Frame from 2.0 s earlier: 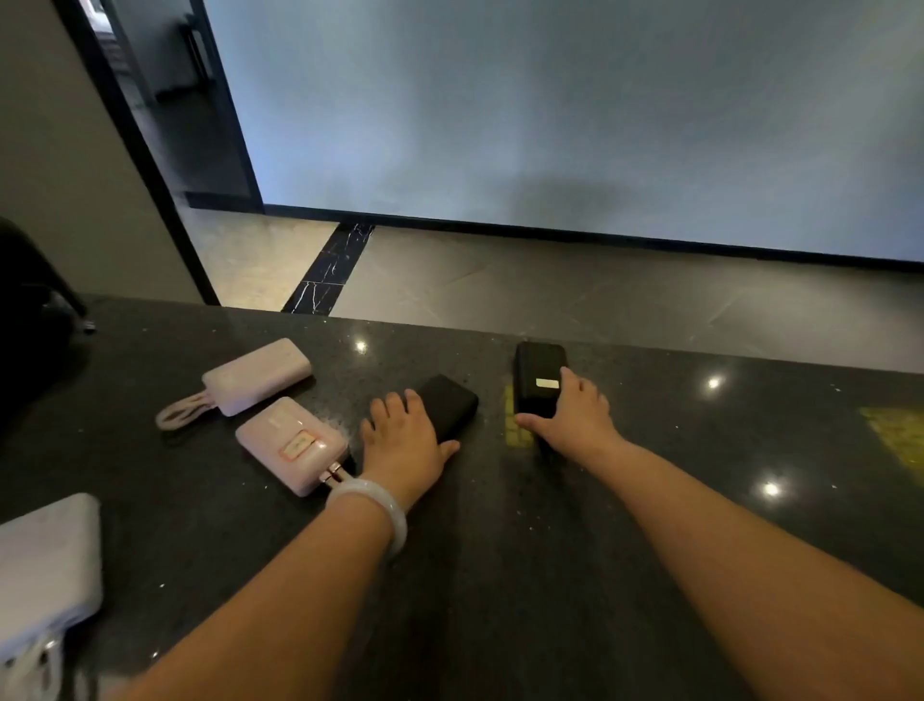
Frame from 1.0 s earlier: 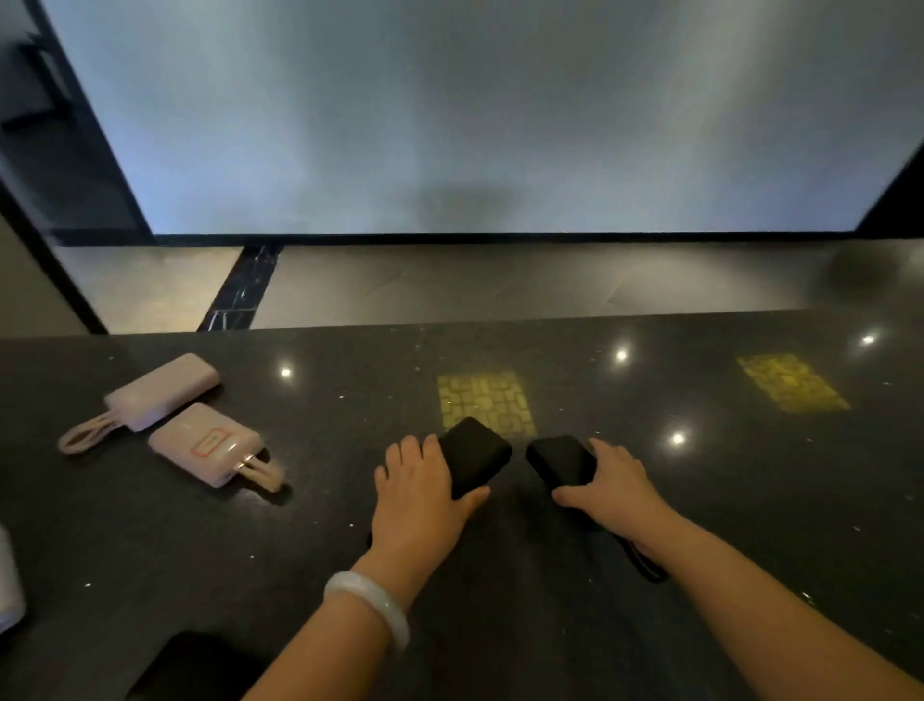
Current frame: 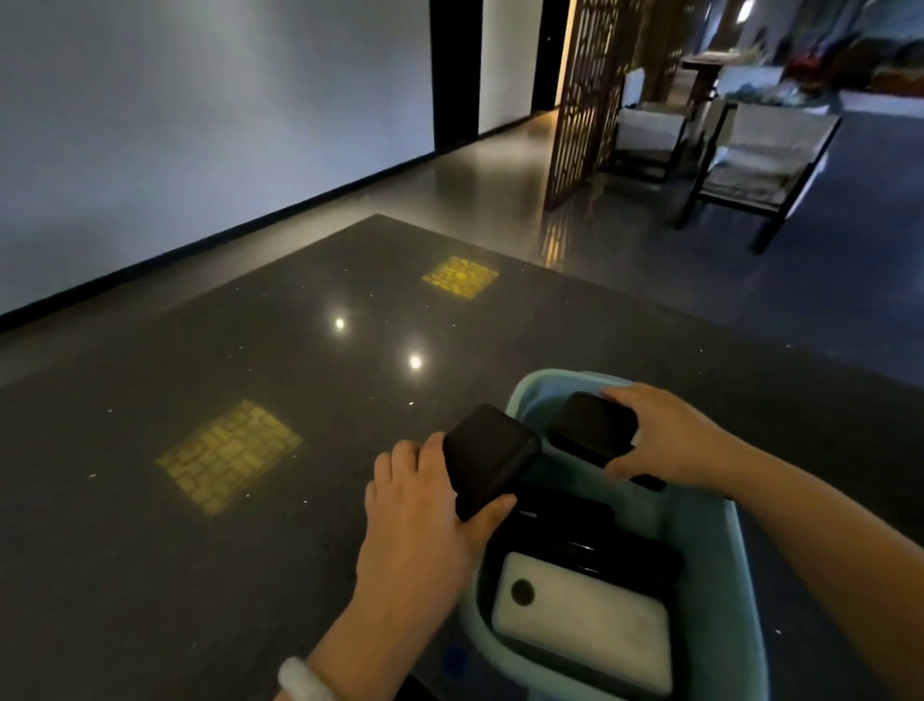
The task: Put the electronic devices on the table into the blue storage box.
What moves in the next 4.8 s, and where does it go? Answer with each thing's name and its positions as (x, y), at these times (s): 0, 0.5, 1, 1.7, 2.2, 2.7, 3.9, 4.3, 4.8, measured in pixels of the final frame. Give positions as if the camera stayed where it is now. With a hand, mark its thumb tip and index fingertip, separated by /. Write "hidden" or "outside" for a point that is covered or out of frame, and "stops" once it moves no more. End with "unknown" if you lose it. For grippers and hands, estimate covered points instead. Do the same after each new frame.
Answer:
black power bank with white sticker: (599, 431) (556, 461) (556, 465) (554, 469) (571, 475) hidden hidden hidden hidden
black power bank with white sticker: (481, 463) (488, 465) (474, 464) (474, 464) (497, 433) (588, 429) (567, 453) (565, 460) (562, 462)
left hand: (513, 484)/(447, 416) (516, 487)/(437, 424) (501, 492)/(424, 429) (503, 492)/(425, 427) (526, 458)/(458, 394) (571, 397)/(553, 393) (505, 448)/(513, 471) stops
right hand: (599, 474)/(594, 388) (560, 497)/(538, 430) (565, 483)/(547, 447) (567, 488)/(541, 447) (554, 430)/(541, 411) (595, 399)/(567, 382) (564, 468)/(558, 419) (568, 456)/(552, 436) (566, 459)/(547, 441)

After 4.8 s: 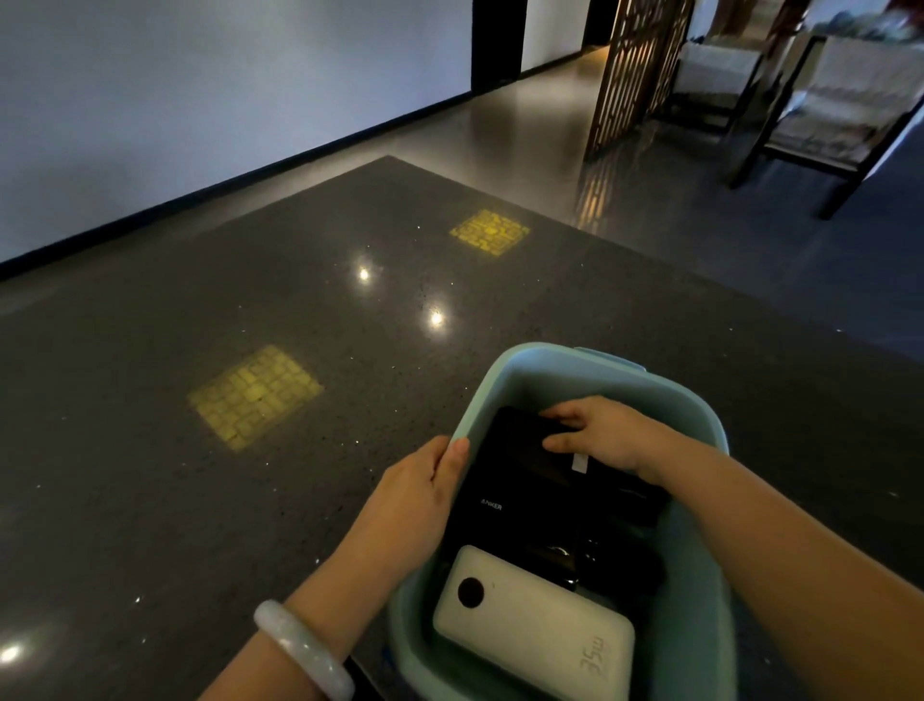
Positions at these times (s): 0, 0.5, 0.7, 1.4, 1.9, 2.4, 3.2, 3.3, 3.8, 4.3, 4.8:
pink power bank with red-bordered label: hidden hidden hidden outside outside outside outside outside outside outside (163, 418)
left hand: (464, 434)/(476, 455) (465, 434)/(476, 451) (446, 427)/(453, 450) outside outside outside outside outside outside outside (22, 515)/outside
right hand: (546, 444)/(530, 422) (545, 442)/(530, 416) (531, 394)/(516, 376) outside outside outside outside outside outside outside (195, 472)/(218, 320)

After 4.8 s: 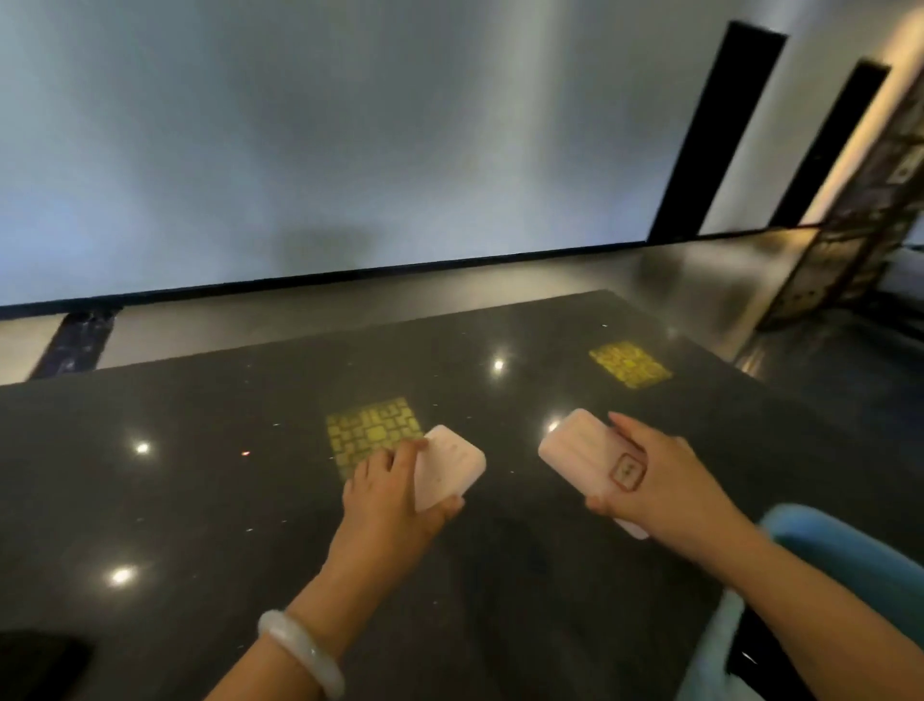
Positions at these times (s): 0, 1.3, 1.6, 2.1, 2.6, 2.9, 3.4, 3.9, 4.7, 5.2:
pink power bank with red-bordered label: (596, 463) (813, 654) (818, 666) (813, 672) (865, 682) stops
plain pink power bank with cable loop: (437, 470) (761, 586) (760, 584) (762, 586) (820, 585) (886, 646) (920, 586) (832, 595) (816, 602) (814, 602)
left hand: (461, 487)/(426, 427) (787, 610)/(731, 522) (788, 608)/(730, 522) (787, 611)/(730, 523) (865, 629)/(810, 529) (892, 595)/(817, 547) (894, 575)/(850, 550) (756, 584)/(752, 559) (752, 585)/(735, 556) (752, 588)/(742, 559)
right hand: (580, 506)/(608, 405) outside/(801, 581) (821, 661)/(803, 595) (816, 667)/(796, 598) (857, 602)/(819, 592) (913, 602)/(865, 572) (900, 623)/(908, 533) (836, 625)/(824, 545) (829, 593)/(807, 563) (825, 592)/(805, 562)

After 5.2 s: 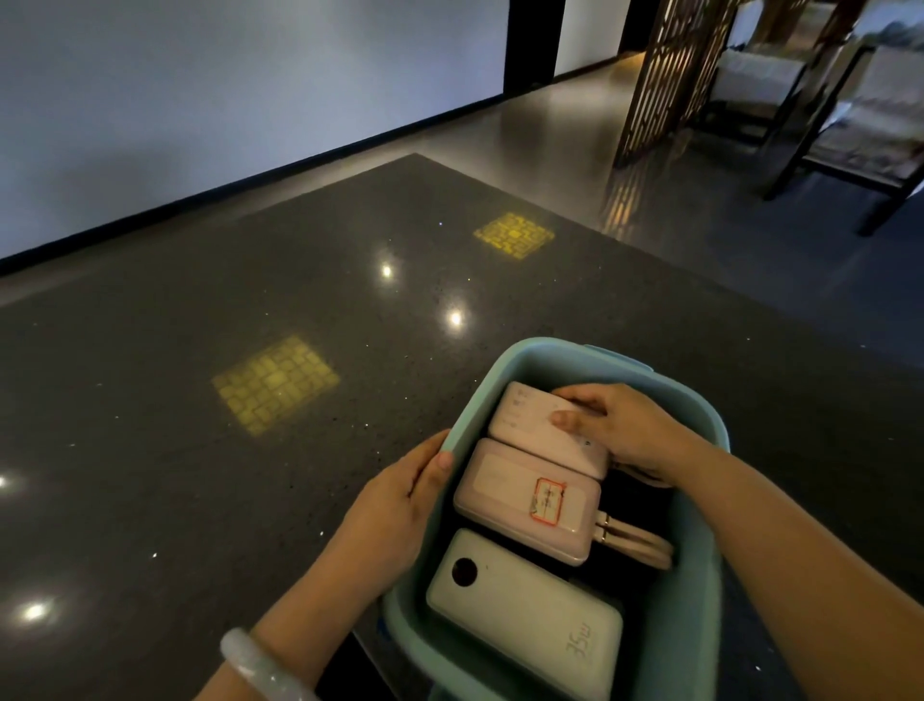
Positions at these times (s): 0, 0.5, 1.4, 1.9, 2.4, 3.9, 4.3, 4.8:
white power bank with cable loop: hidden hidden hidden outside outside outside (52, 488) (422, 426)
small black rounded device: hidden hidden hidden outside outside outside (138, 426) (603, 400)
left hand: (448, 448)/(458, 418) (450, 448)/(457, 421) (403, 449)/(412, 431) outside outside outside (67, 513)/outside (459, 454)/(394, 380)
right hand: (553, 417)/(544, 393) (509, 478)/(527, 376) (476, 401)/(488, 343) outside outside outside (160, 473)/(203, 359) (573, 418)/(600, 354)

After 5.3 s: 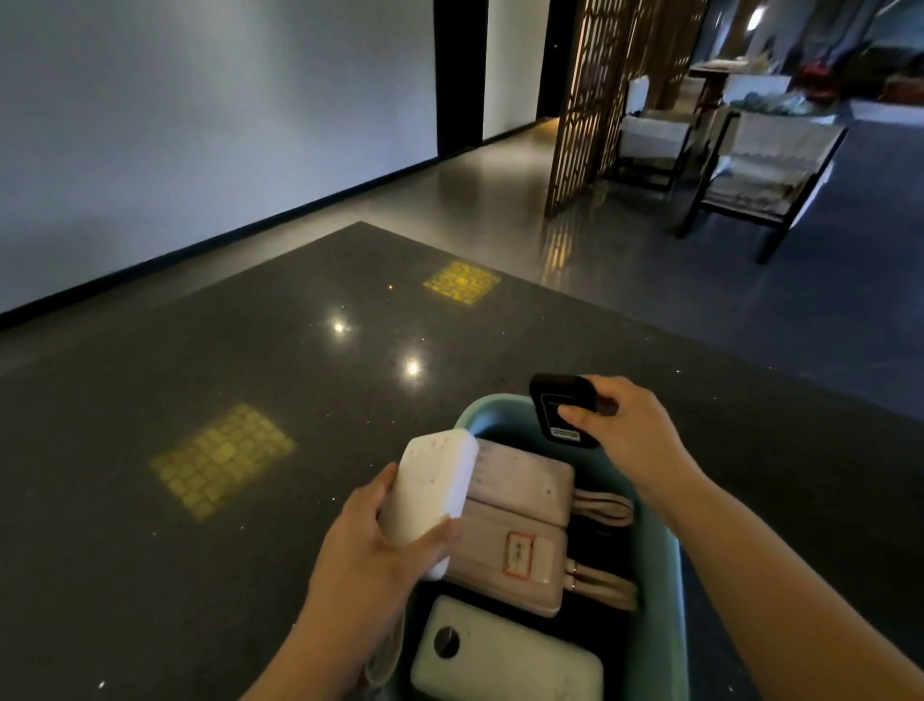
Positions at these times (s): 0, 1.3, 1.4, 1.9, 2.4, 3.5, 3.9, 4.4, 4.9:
white power bank with cable loop: (429, 499) (420, 505) (420, 504) (420, 504) (427, 483) (509, 497) (500, 595) (473, 661) (471, 660)
small black rounded device: (566, 409) (510, 434) stops
left hand: (452, 517)/(388, 449) (446, 520)/(382, 452) (444, 526)/(384, 452) (445, 532)/(389, 452) (457, 501)/(389, 428) (492, 487)/(473, 448) (397, 491)/(409, 462) (413, 521)/(431, 516) (411, 524)/(430, 524)
right hand: (565, 409)/(563, 382) (526, 441)/(525, 428) (534, 440)/(534, 426) (540, 441)/(537, 426) (545, 415)/(537, 406) (469, 563)/(528, 431) (482, 674)/(487, 512) outside/(449, 576) outside/(461, 578)

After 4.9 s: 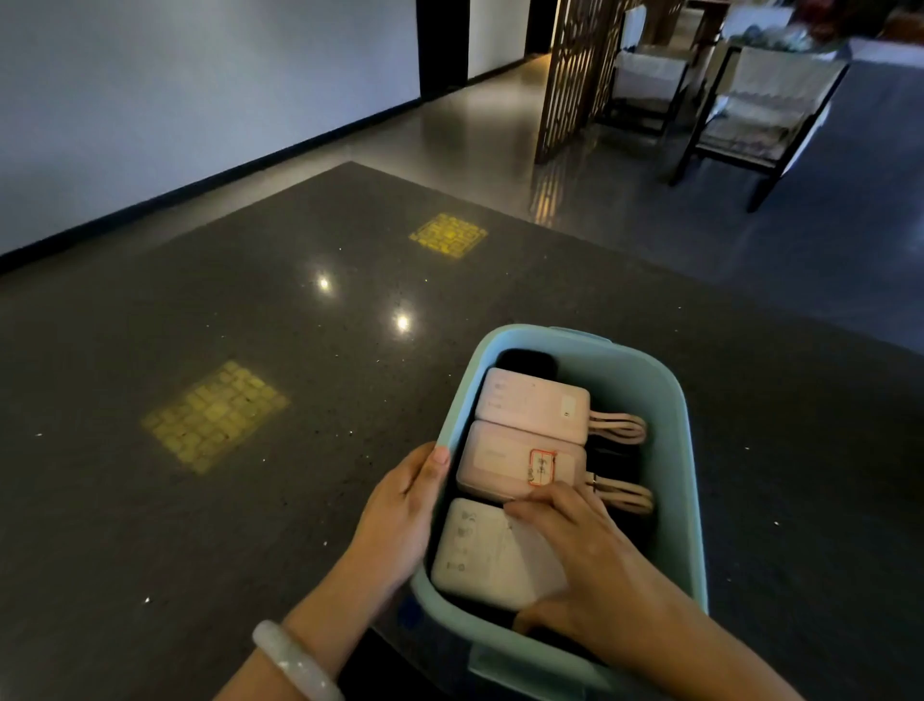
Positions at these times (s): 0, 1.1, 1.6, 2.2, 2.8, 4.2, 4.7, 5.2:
small black rounded device: hidden hidden hidden hidden hidden hidden outside (430, 383)
small black rounded device: hidden hidden hidden hidden hidden hidden outside (311, 447)
left hand: (441, 441)/(457, 442) (444, 443)/(463, 451) (213, 583)/(193, 547) outside unknown
right hand: (499, 613)/(492, 487) (493, 565)/(492, 463) (255, 549)/(203, 508) outside unknown

